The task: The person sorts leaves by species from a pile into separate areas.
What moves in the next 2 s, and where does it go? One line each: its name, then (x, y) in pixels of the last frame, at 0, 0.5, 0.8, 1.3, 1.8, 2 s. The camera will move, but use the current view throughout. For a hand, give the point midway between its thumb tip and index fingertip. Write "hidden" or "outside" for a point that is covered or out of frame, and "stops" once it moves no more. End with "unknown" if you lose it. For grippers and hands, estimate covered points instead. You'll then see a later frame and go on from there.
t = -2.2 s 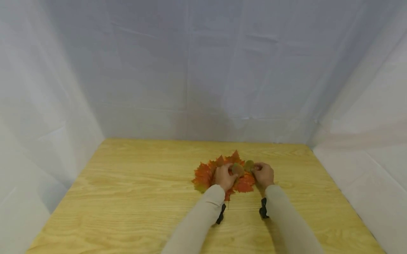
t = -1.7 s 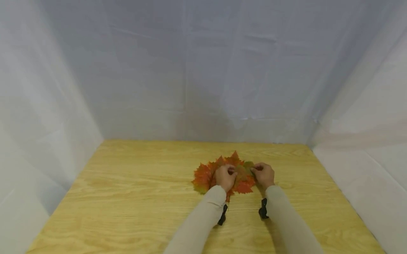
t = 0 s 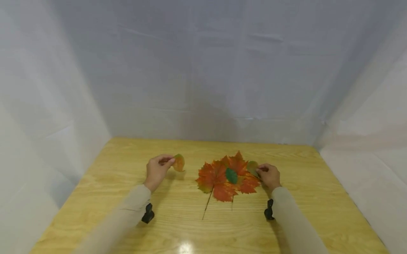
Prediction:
small orange-green oval leaf: (179, 163) (144, 178) (141, 181) stops
left hand: (171, 157) (136, 172) (134, 176) stops

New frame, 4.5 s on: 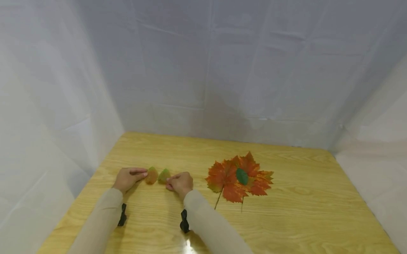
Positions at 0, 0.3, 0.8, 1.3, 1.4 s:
right hand: (163, 178) (163, 178) (163, 179) (167, 177) (172, 174)

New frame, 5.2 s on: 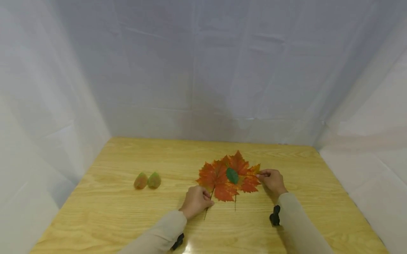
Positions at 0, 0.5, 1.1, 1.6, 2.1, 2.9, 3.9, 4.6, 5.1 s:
large red-orange maple leaf: (216, 179) (216, 179) (212, 170) (198, 148) (189, 162) stops
left hand: (207, 198) (206, 197) (199, 188) (189, 171) (182, 180) (179, 181) stops
right hand: (251, 174) (251, 173) (251, 174) (251, 174) (251, 174) (250, 174) (254, 167) (227, 173) (227, 173)

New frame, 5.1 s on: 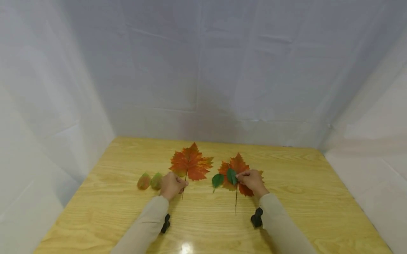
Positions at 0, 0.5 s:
left hand: (182, 183) (193, 176)

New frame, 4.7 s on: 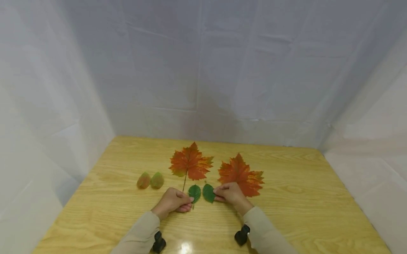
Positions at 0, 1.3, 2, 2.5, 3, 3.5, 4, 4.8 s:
large red-orange maple leaf: (240, 175) (239, 175) (237, 178) (238, 178) (237, 176) (234, 172) (236, 164) (235, 166)
right hand: (209, 189) (232, 183) (249, 182) (251, 181) (251, 178) (248, 170) (248, 164) (247, 165)

